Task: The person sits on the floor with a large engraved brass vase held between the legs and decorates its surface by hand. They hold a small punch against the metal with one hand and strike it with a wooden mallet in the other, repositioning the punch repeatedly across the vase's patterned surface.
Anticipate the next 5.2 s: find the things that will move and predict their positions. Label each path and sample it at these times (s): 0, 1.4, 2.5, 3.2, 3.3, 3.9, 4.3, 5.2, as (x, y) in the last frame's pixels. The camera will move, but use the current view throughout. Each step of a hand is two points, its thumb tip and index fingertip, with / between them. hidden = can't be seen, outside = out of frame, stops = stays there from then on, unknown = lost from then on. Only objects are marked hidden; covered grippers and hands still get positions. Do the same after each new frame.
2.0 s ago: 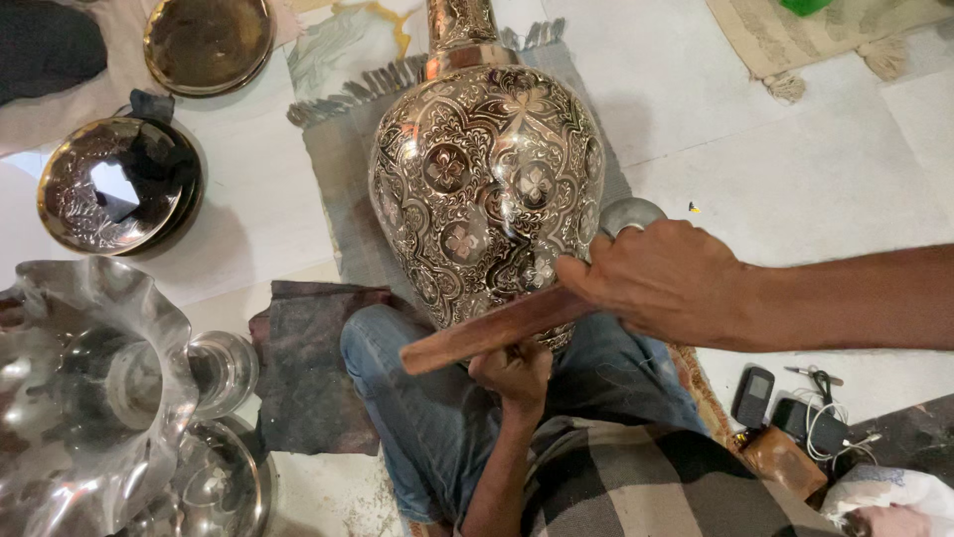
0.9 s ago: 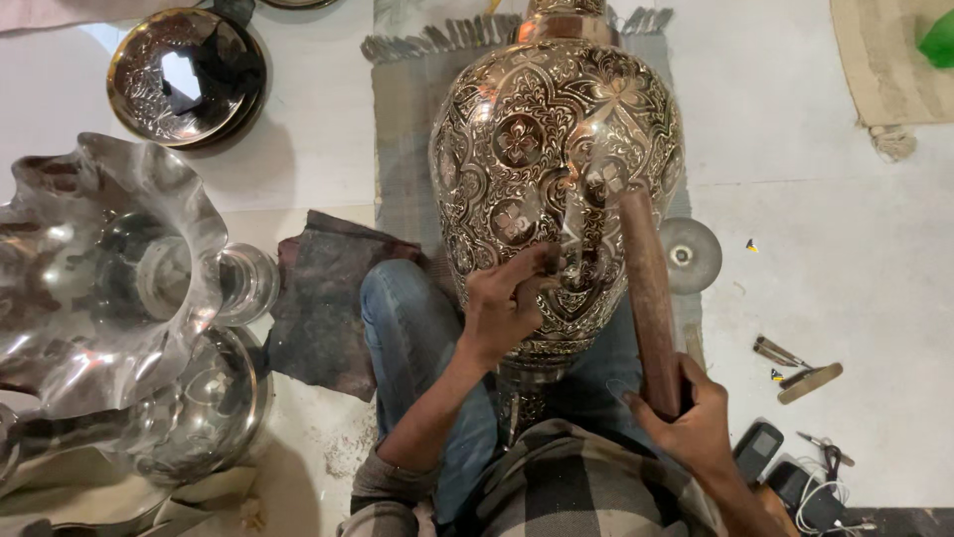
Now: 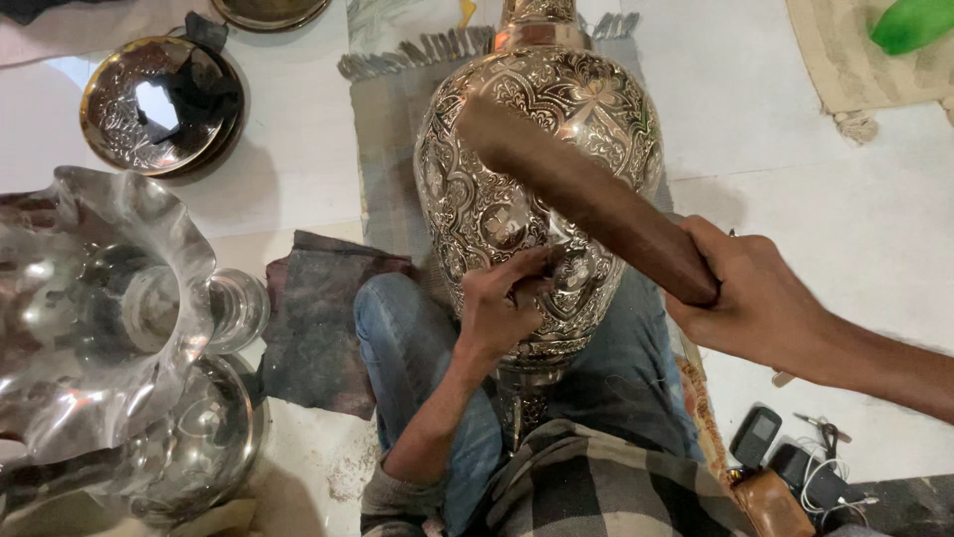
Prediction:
wooden mallet stick: (589, 201) (496, 266) (465, 284) (473, 305) (490, 315) (504, 325) (497, 341) (667, 326)
small dark metal punch: (550, 261) (513, 309) (507, 327) (514, 338) hidden hidden hidden (589, 265)
left hand: (532, 277)/(551, 247) (521, 292)/(531, 275) (520, 306)/(523, 291) (524, 331)/(526, 311) (523, 325)/(525, 312) (526, 328)/(530, 326) (552, 330)/(545, 309) (545, 278)/(596, 248)
right hand: (671, 302)/(675, 264) (647, 304)/(607, 231) (634, 304)/(604, 265) (623, 312)/(588, 270) (631, 303)/(599, 264) (624, 316)/(604, 292) (625, 356)/(592, 308) (605, 385)/(617, 383)

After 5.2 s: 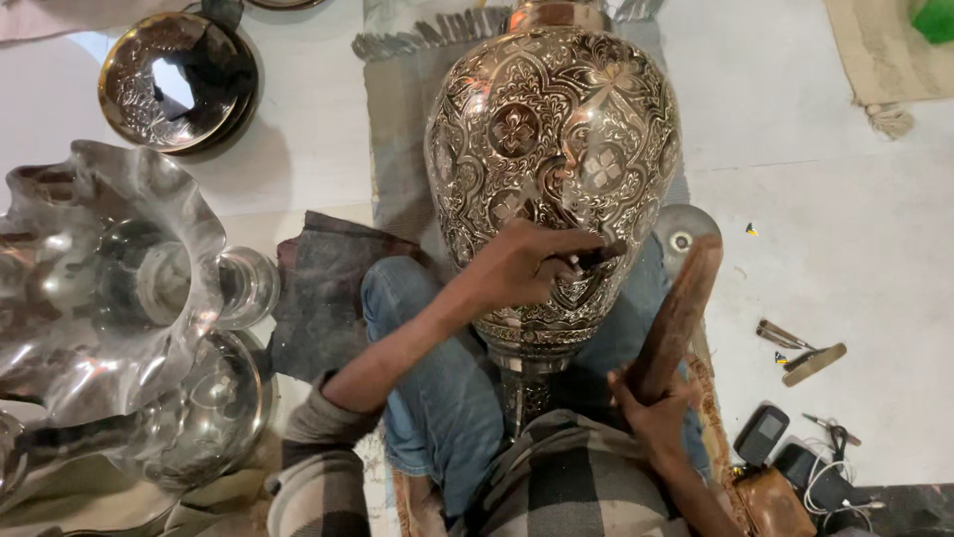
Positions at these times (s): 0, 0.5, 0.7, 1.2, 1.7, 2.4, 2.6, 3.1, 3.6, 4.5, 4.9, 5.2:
wooden mallet stick: (677, 321) (779, 349) (694, 306) (737, 318) (730, 342) (658, 347) (641, 346) (687, 339) (667, 285) (697, 269) (724, 228) (677, 214)
small dark metal punch: (598, 255) (620, 282) (628, 288) (633, 302) (622, 303) (601, 313) (598, 312) (633, 295) (622, 176) (631, 227) (629, 221) (625, 217)
left hand: (553, 267)/(606, 238) (579, 284)/(634, 277) (588, 284)/(634, 283) (591, 280)/(629, 293) (579, 280)/(603, 287) (565, 281)/(586, 289) (560, 282)/(575, 279) (595, 282)/(630, 289) (583, 205)/(615, 168) (590, 222)/(635, 222) (577, 220)/(630, 214) (574, 220)/(625, 209)
right hand: (610, 377)/(622, 375) (658, 375)/(672, 376) (656, 347)/(674, 372) (647, 335)/(661, 342) (647, 330)/(666, 334) (641, 327)/(651, 322) (641, 336)/(647, 326) (636, 316)/(658, 314) (615, 361)/(632, 336) (655, 345)/(675, 328) (658, 320)/(681, 306) (665, 306)/(689, 291)

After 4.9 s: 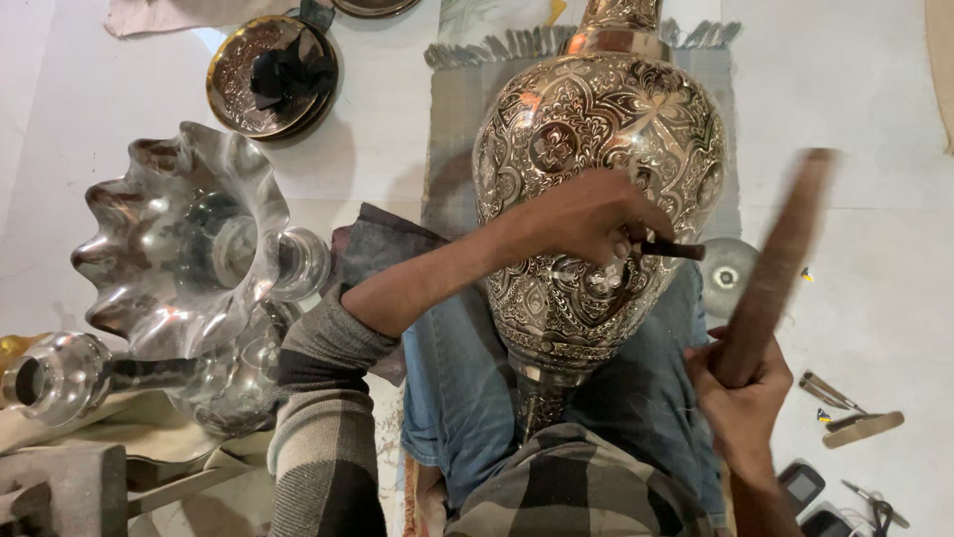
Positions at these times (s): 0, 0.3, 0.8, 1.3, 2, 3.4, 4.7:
wooden mallet stick: (775, 268) (724, 248) (813, 201) (713, 206) (723, 188) (737, 171) (701, 255)
small dark metal punch: (669, 249) (666, 245) (662, 234) (658, 228) (650, 222) (645, 230) (643, 261)
left hand: (616, 241)/(671, 242) (613, 241)/(666, 236) (609, 242)/(658, 222) (609, 249)/(650, 229) (611, 247)/(643, 219) (606, 246)/(646, 223) (600, 257)/(646, 254)
right hand: (691, 354)/(718, 344) (699, 340)/(728, 328) (716, 317)/(740, 299) (719, 311)/(740, 286) (718, 306)/(738, 283) (692, 293)/(712, 263) (684, 337)/(703, 321)

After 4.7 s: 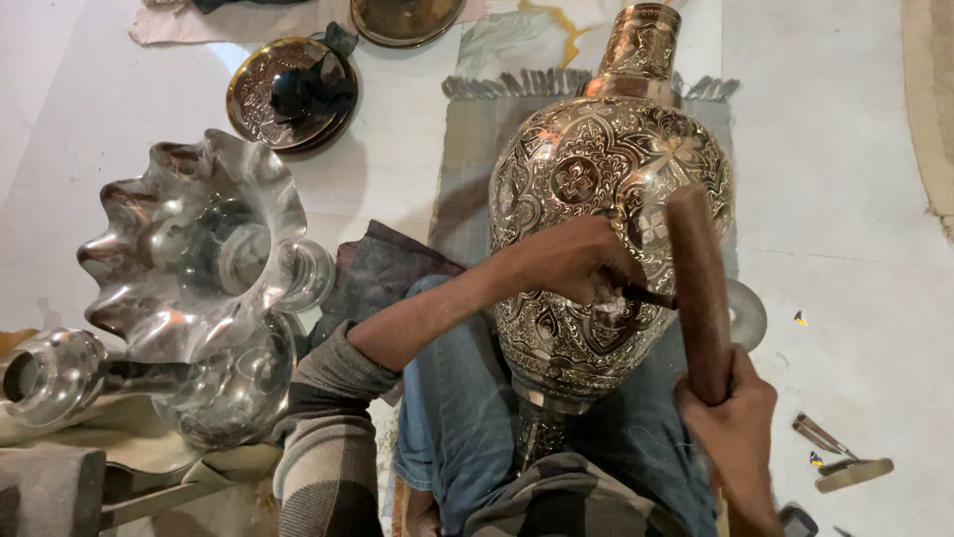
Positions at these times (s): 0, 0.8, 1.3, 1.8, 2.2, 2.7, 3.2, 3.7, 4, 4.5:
wooden mallet stick: (699, 294) (693, 273) (710, 244) (639, 235) (628, 219) (618, 184) (583, 221) (549, 182) (568, 233) (523, 209)
small dark metal punch: (645, 295) (631, 282) (609, 276) (597, 269) (596, 262) (579, 264) (576, 260) (573, 260) (571, 270) (557, 278)
left hand: (603, 289)/(649, 289) (590, 287)/(636, 276) (578, 277)/(621, 269) (568, 280)/(604, 254) (563, 278)/(600, 255) (559, 274)/(581, 251) (566, 278)/(576, 254) (556, 286)/(580, 251) (561, 292)/(575, 253) (554, 295)/(564, 269)
right hand: (681, 373)/(699, 359) (692, 358)/(715, 344) (694, 346)/(713, 318) (692, 324)/(709, 293) (689, 307)/(706, 273) (690, 306)/(693, 261) (681, 280)/(687, 239) (656, 271)/(651, 222) (662, 272)/(656, 221) (638, 282)/(634, 230)

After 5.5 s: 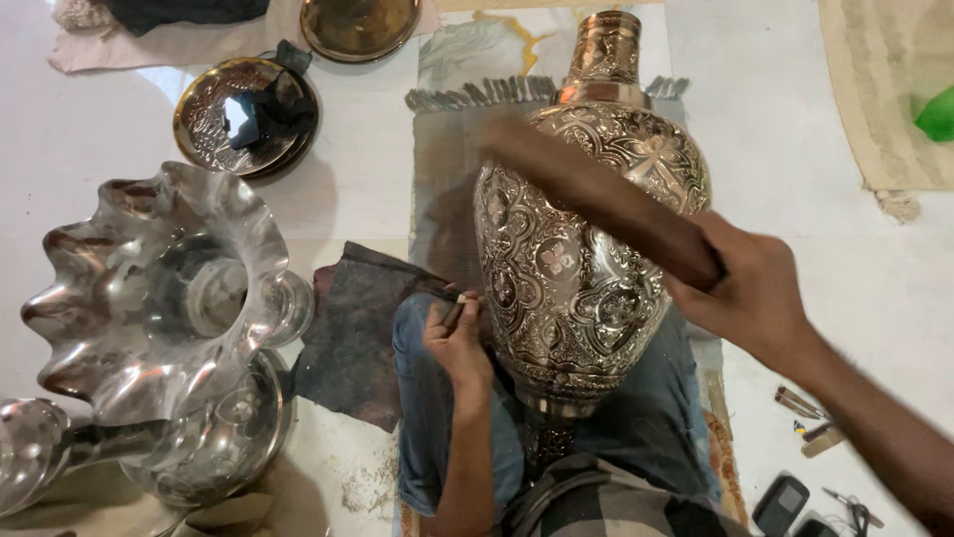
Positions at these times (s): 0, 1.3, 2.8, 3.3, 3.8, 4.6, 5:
wooden mallet stick: (604, 201) (659, 353) (726, 275) (737, 255) (750, 227) (765, 171) (739, 139)
small dark metal punch: (453, 313) (650, 207) (649, 234) (646, 233) (641, 216) (633, 198) (625, 189)
left hand: (470, 302)/(458, 290) (611, 213)/(665, 192) (616, 229)/(658, 234) (606, 227)/(654, 229) (596, 219)/(640, 218) (586, 214)/(634, 195) (584, 207)/(625, 188)
right hand: (671, 276)/(680, 231) (628, 424)/(648, 409) (653, 333)/(673, 323) (657, 320)/(678, 312) (665, 316)/(685, 306) (688, 292)/(700, 269) (701, 275)/(712, 244)

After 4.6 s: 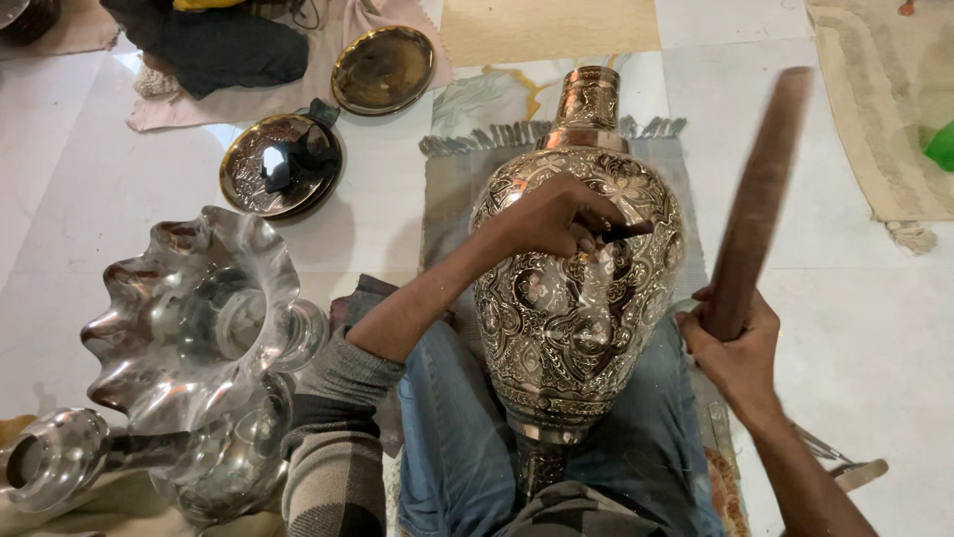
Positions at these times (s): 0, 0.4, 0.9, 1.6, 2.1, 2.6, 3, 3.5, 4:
wooden mallet stick: (757, 204) (730, 174) (677, 165) (626, 173) (625, 124) (584, 172) (571, 175) (554, 155) (558, 142)
small dark metal punch: (626, 231) (619, 223) (606, 208) (590, 205) (581, 207) (570, 207) (565, 213) (553, 209) (560, 206)
left hand: (582, 247)/(626, 229) (581, 240)/(618, 222) (568, 236)/(602, 209) (565, 230)/(591, 202) (567, 235)/(582, 202) (558, 235)/(570, 205) (553, 241)/(563, 206) (560, 234)/(561, 203) (555, 235)/(559, 196)
right hand: (687, 323)/(700, 301) (700, 306)/(711, 276) (699, 280)/(706, 251) (699, 257)/(708, 230) (691, 245)/(707, 217) (676, 241)/(688, 206) (665, 236)/(672, 197) (637, 243)/(641, 203) (669, 211)/(660, 176)

